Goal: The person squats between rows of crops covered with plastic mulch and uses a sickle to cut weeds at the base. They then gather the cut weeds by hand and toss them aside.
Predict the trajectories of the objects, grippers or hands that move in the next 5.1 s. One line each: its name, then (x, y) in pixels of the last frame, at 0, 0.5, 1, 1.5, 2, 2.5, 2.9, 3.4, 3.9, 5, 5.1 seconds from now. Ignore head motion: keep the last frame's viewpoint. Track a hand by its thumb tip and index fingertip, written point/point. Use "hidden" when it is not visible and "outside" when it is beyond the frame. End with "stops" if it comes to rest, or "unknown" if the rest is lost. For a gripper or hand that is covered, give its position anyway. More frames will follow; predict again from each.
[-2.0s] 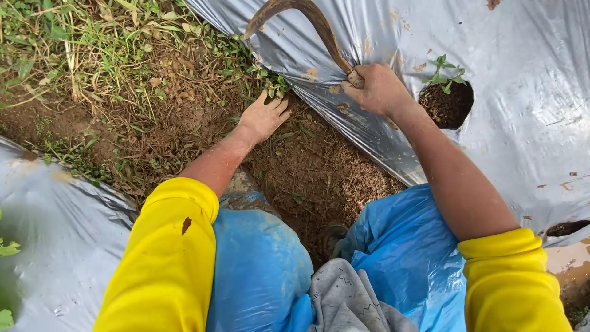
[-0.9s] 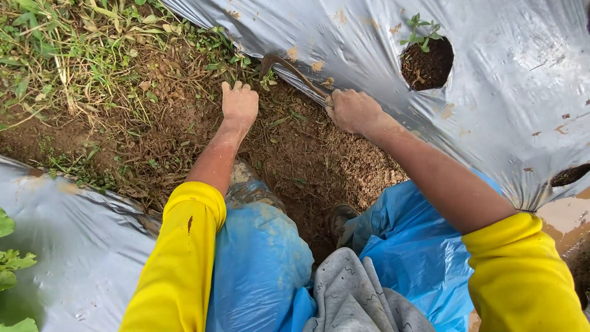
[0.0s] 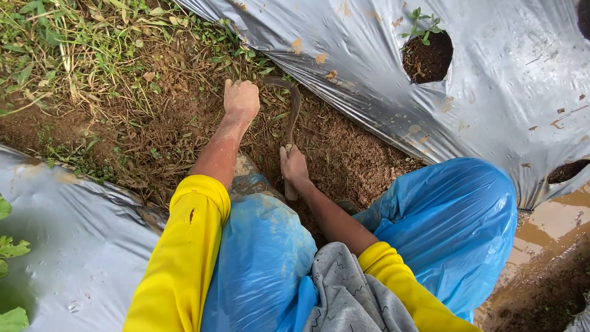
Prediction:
curved sickle with wooden handle: (295, 108) (292, 97) (286, 90) (287, 93) (290, 100) (322, 104) (308, 103) (296, 104) (283, 104) (295, 95) (286, 116)
handful of cut green weeds: hidden hidden hidden hidden hidden hidden hidden hidden (255, 93) (250, 103) (248, 105)
left hand: (250, 97)/(252, 101) (236, 98)/(239, 98) (235, 101)/(239, 96) (236, 106)/(238, 108) (234, 107)/(236, 102) (251, 104)/(248, 76) (245, 105)/(258, 83) (241, 89)/(244, 91) (245, 92)/(248, 94) (241, 102)/(244, 107) (238, 103)/(242, 109)
right hand: (282, 145)/(289, 149) (280, 138)/(293, 136) (282, 135)/(298, 128) (279, 137)/(294, 132) (281, 144)/(295, 139) (297, 140)/(310, 137) (292, 146)/(301, 143) (285, 150)/(294, 147) (278, 148)/(292, 140) (275, 148)/(289, 143) (276, 158)/(281, 165)

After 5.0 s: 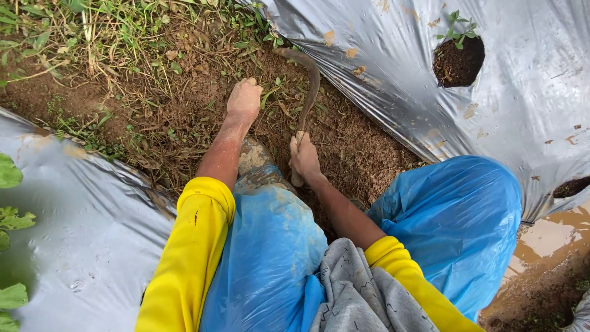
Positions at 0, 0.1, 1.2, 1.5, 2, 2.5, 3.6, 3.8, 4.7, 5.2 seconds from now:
curved sickle with wooden handle: (313, 90) (302, 111) (311, 92) (304, 100) (291, 117) (298, 92) (307, 106) (286, 131) (244, 89) (277, 78)
handful of cut green weeds: (265, 95) (262, 97) (260, 106) (261, 106) (250, 85) hidden hidden hidden hidden hidden
left hand: (255, 93)/(258, 99) (251, 94)/(256, 100) (255, 103)/(256, 102) (256, 101)/(257, 101) (245, 95)/(247, 93) (248, 105)/(232, 78) (247, 111)/(254, 103) (247, 112)/(254, 103) (162, 144)/(160, 134) (138, 160)/(127, 129)
right hand: (289, 142)/(301, 138) (288, 152)/(291, 159) (292, 145)/(309, 137) (294, 149)/(309, 140) (287, 161)/(300, 150) (292, 142)/(298, 147) (297, 154)/(308, 148) (286, 174)/(298, 161) (273, 132)/(282, 122) (332, 141)/(331, 135)

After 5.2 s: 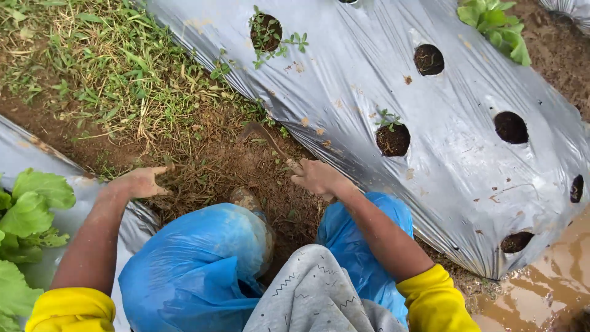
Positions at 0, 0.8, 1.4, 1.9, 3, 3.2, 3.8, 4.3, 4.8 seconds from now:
curved sickle with wooden handle: (272, 142) (285, 161) (291, 168) (285, 161) (277, 170) (279, 169) (275, 171) (259, 165) (254, 155)
left hand: (168, 190)/(165, 169) (180, 152)/(199, 136) (189, 140)/(206, 119) (219, 108)/(219, 79) (239, 139)/(241, 100) (238, 135)/(236, 102) (224, 136)/(222, 96) (201, 139)/(203, 98) (190, 146)/(193, 111)
right hand: (308, 187)/(308, 182) (284, 209)/(298, 209) (289, 221)/(301, 212) (292, 229)/(305, 221) (289, 249)/(295, 228) (288, 248)/(297, 233) (285, 248)/(291, 234) (274, 241)/(283, 229) (271, 229)/(277, 208)

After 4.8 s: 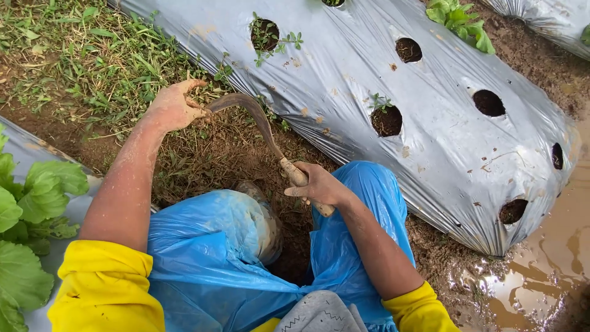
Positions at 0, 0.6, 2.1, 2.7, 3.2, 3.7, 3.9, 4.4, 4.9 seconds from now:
curved sickle with wooden handle: (264, 125) (280, 121) (262, 138) (262, 138) (264, 135) (269, 128) (259, 136) (254, 134) (259, 134)
left hand: (206, 116)/(208, 86) (196, 139)/(189, 105) (204, 95)/(204, 132) (217, 103)/(217, 98) (215, 100)/(210, 97) (203, 106)/(200, 116) (202, 91)/(212, 109) (189, 80)/(208, 100) (215, 136)/(223, 103)
right hand: (284, 193)/(287, 178) (290, 188)/(292, 176) (290, 198)/(291, 174) (289, 201)/(293, 175) (292, 200)/(293, 180) (293, 195)/(298, 172) (291, 193)/(292, 175) (299, 185)/(301, 170) (295, 190)/(295, 173)

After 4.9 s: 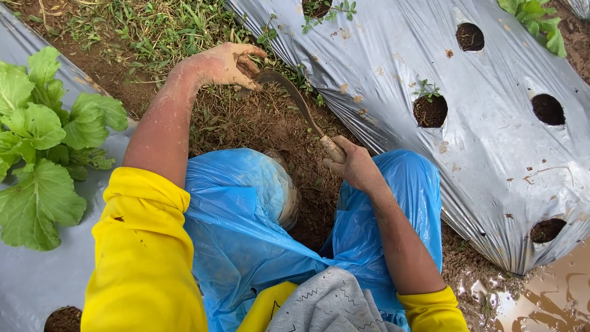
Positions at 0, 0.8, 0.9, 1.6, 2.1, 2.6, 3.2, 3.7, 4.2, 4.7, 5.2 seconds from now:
curved sickle with wooden handle: (298, 99) (358, 81) (360, 77) (338, 55) (342, 45) (347, 46) (339, 43) (344, 49) (346, 46) (352, 46) (345, 47)
left hand: (255, 92)/(268, 60) (238, 94)/(236, 61) (221, 97)/(233, 78) (318, 109)/(319, 96) (318, 108)/(314, 103) (316, 114)/(313, 113) (223, 125)/(220, 115) (299, 108)/(300, 106) (295, 117)/(298, 114) (298, 99)/(294, 83) (293, 97)/(295, 99)
right hand: (324, 162)/(327, 145) (335, 148)/(345, 144) (336, 144)/(343, 137) (354, 101)/(362, 91) (359, 96)/(364, 86) (361, 98)/(367, 88) (355, 93)/(360, 85) (358, 97)/(365, 88) (357, 94)/(362, 87) (363, 94)/(370, 87) (359, 95)/(365, 87)

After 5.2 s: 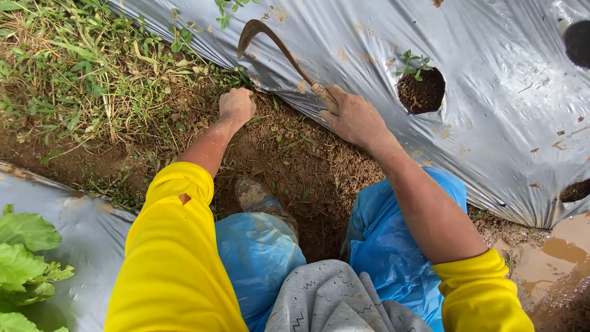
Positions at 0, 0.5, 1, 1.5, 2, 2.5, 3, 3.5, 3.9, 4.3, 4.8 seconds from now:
curved sickle with wooden handle: (284, 50) (279, 57) (276, 54) (279, 52) (284, 55) (286, 64) (285, 63) (282, 67) (281, 68) (285, 67) (291, 67)
left hand: (250, 101)/(252, 100) (234, 121)/(241, 105) (252, 112)/(259, 98) (247, 105)/(249, 93) (247, 101)/(244, 95) (249, 106)/(243, 104) (243, 119)/(244, 119) (270, 113)/(259, 96) (262, 108)/(260, 104) (254, 110)/(252, 112) (252, 110)/(248, 111)
right hand: (322, 115)/(328, 94) (320, 120)/(325, 99) (313, 118)/(322, 99) (319, 118)/(326, 98) (323, 120)/(330, 100) (325, 123)/(331, 104) (325, 123)/(333, 104) (324, 123)/(330, 104) (324, 124)/(329, 105) (324, 122)/(330, 105) (330, 122)/(337, 104)

